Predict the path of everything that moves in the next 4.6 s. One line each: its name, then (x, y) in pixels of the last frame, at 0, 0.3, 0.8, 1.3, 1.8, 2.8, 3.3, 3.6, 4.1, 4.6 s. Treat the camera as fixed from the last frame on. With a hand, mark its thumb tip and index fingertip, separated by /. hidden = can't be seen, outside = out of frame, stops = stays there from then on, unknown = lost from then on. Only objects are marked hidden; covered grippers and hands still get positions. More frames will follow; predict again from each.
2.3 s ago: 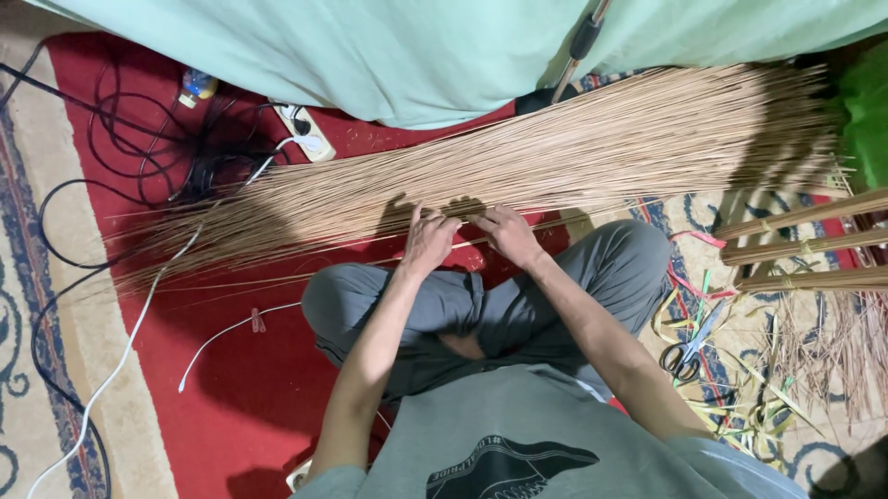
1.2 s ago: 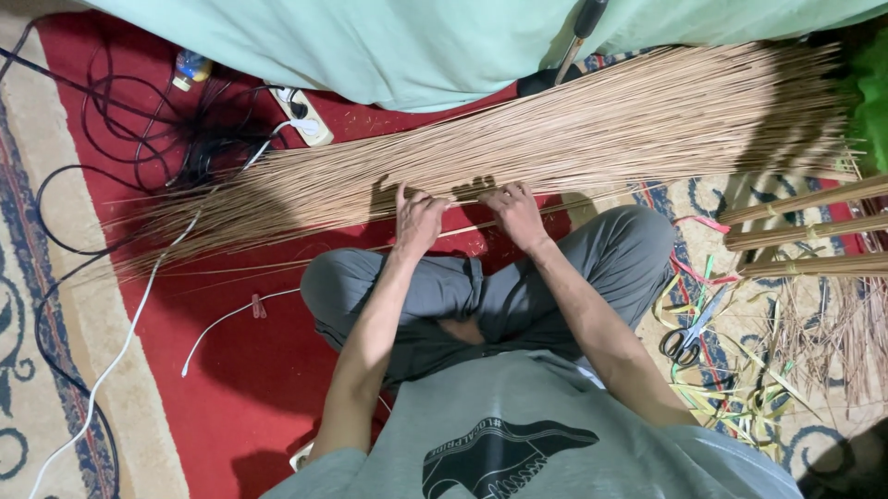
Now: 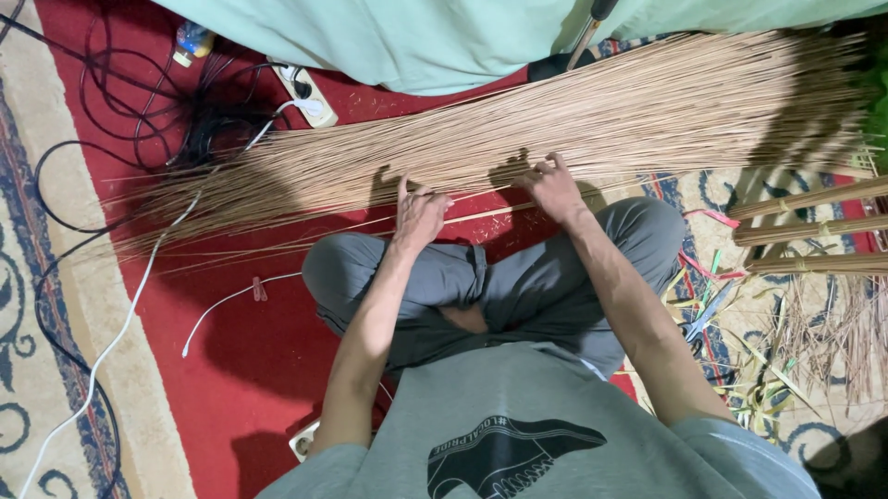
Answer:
left hand: (449, 205)/(450, 205) (443, 208)/(444, 209) (463, 216)/(464, 215) (449, 220)/(452, 217) (442, 228)/(446, 227) (437, 226)/(442, 217) (444, 229)/(453, 211) (445, 231)/(454, 213) (440, 230)/(446, 213) (441, 232)/(445, 214)
right hand: (530, 190)/(524, 187) (554, 194)/(554, 186) (497, 212)/(487, 204) (538, 210)/(540, 190) (550, 204)/(550, 195) (531, 205)/(525, 197) (531, 208)/(527, 200) (537, 204)/(537, 200) stops

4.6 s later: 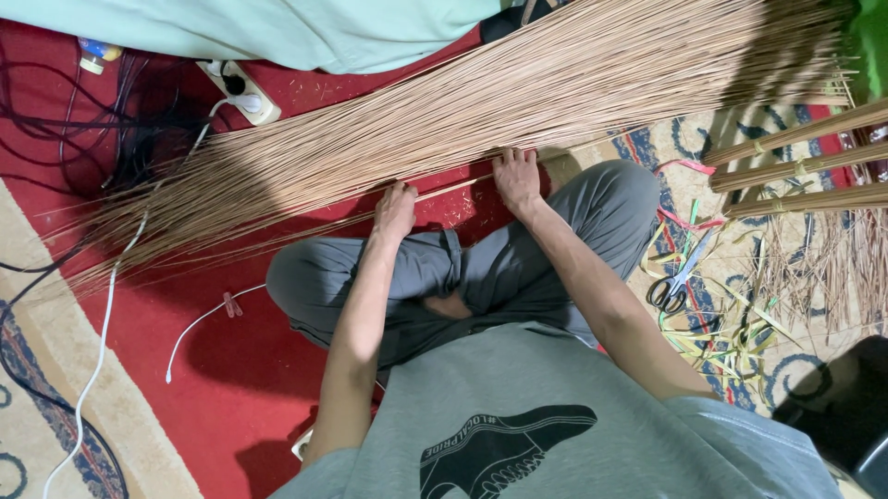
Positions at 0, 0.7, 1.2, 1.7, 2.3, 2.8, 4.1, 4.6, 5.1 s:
left hand: (411, 216)/(413, 197) (427, 194)/(413, 200) (407, 207)/(402, 204) (413, 202)/(407, 208) (412, 200)/(407, 207) (417, 199)/(413, 204) (428, 194)/(421, 193) (428, 198)/(425, 205) (419, 211)/(418, 201)
right hand: (505, 173)/(500, 166) (499, 175)/(494, 172) (489, 174)/(498, 172) (519, 161)/(523, 161) (564, 126)/(568, 104) (532, 120)/(522, 119) (481, 166)/(501, 175) (479, 183)/(484, 181) (472, 182)/(478, 180)

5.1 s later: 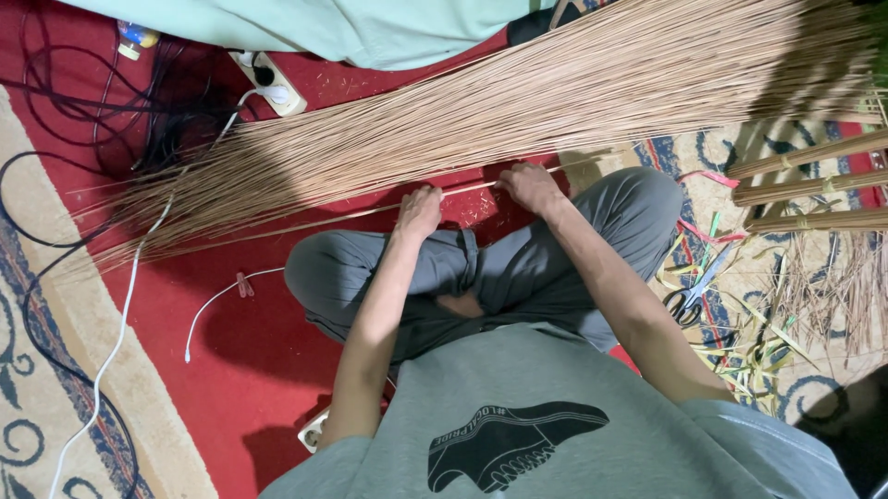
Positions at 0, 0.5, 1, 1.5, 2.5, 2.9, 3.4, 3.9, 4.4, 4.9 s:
thin bunch of long tan broom sticks: (458, 190) (456, 193) (450, 190) (449, 190) (449, 195) (450, 196) (451, 196) (451, 201) (450, 200) (448, 211)
left hand: (441, 212)/(440, 202) (436, 206)/(436, 202) (420, 200)/(423, 203) (424, 198)/(426, 202) (418, 199)/(419, 195) (418, 205)/(417, 196) (419, 199)/(418, 191) (420, 201)/(421, 197) (425, 202)/(422, 193) (445, 168)/(446, 162)
right hand: (496, 186)/(502, 185) (503, 186)/(501, 175) (518, 171)/(510, 172) (530, 167)/(522, 172) (532, 168)/(528, 173) (533, 171)/(525, 169) (532, 176)/(525, 166) (529, 177)/(521, 172) (526, 181)/(523, 171) (488, 154)/(484, 151)

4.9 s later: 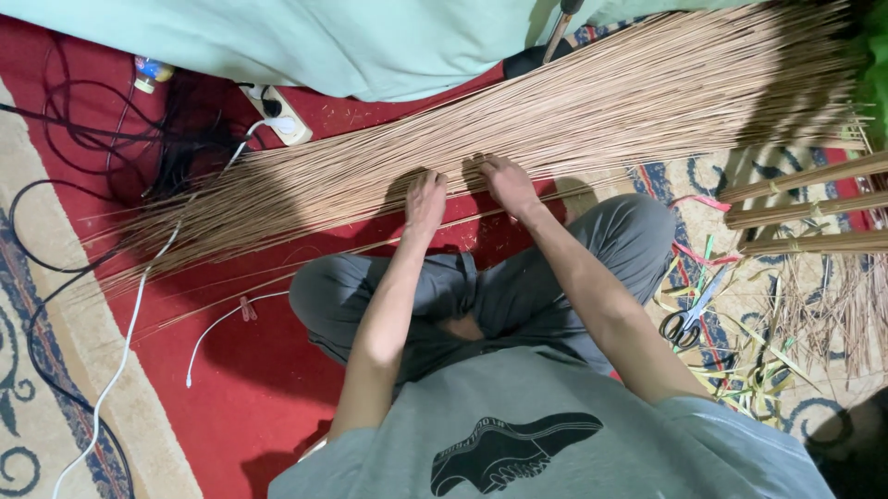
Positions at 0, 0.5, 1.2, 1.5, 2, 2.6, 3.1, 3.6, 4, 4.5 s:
left hand: (443, 188)/(444, 183) (442, 188)/(446, 182) (444, 191)/(448, 185) (445, 189)/(446, 185) (419, 181)/(423, 177) (415, 195)/(423, 192) (406, 193)/(415, 185) (410, 193)/(419, 182) (417, 189)/(425, 181) (416, 185)/(422, 179)
right hand: (484, 175)/(481, 172) (483, 177)/(480, 177) (484, 179)/(479, 176) (485, 177)/(483, 175) (494, 161)/(488, 158) (525, 168)/(518, 169) (535, 166)/(526, 161) (517, 161)/(510, 161) (472, 182)/(463, 182) (466, 173)/(457, 174)

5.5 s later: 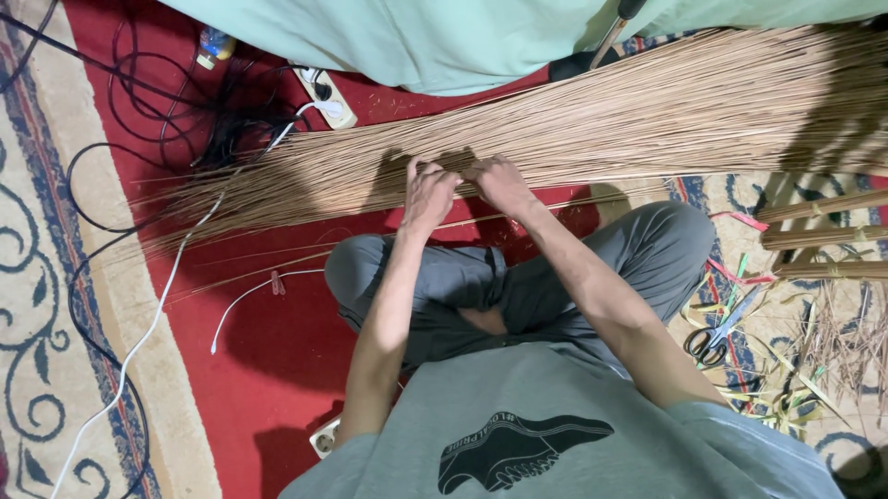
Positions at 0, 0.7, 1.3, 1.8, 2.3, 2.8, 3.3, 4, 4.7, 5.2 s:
left hand: (455, 183)/(459, 183) (438, 187)/(443, 187) (439, 188)/(442, 189) (440, 192)/(446, 191) (441, 199)/(444, 196) (452, 204)/(458, 194) (450, 201)/(449, 201) (454, 206)/(456, 206) (467, 210)/(475, 208) (465, 211)/(471, 212)
right hand: (475, 182)/(470, 186) (464, 184)/(460, 189) (478, 183)/(476, 188) (475, 184)/(474, 190) (483, 182)/(484, 188) (483, 188)/(480, 193) (501, 186)/(500, 192) (531, 189)/(530, 194) (521, 197)/(508, 193) (526, 203)/(515, 200)

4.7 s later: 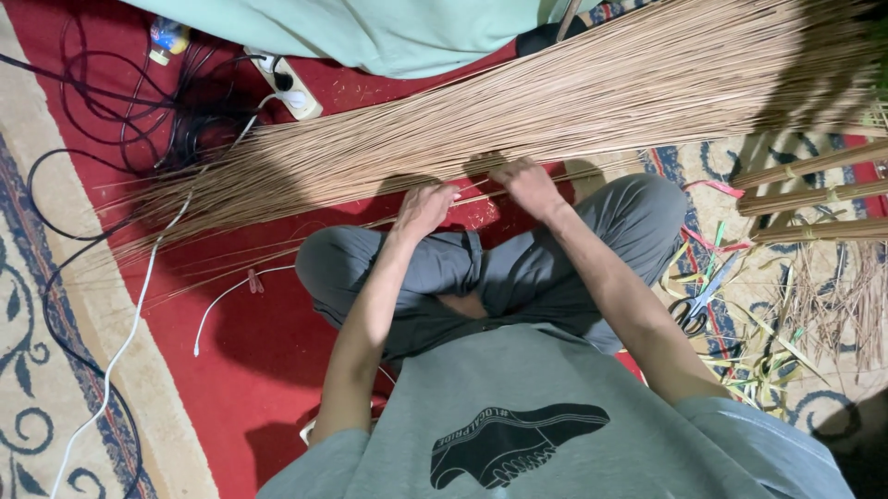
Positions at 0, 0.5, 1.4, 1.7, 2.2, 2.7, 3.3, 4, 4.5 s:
left hand: (452, 198)/(459, 196) (450, 199)/(456, 199) (431, 202)/(439, 197) (425, 206)/(433, 202) (423, 209)/(430, 210) (433, 210)/(433, 203) (438, 205)/(442, 198) (441, 206)/(444, 201) (446, 212)/(447, 200)
right hand: (506, 181)/(492, 178) (511, 187)/(500, 185) (535, 177)/(531, 177) (527, 184)/(520, 185) (534, 183)/(528, 186) (533, 192)/(528, 187) (525, 191)/(517, 185) (525, 186)/(519, 184) (526, 179)/(519, 179)

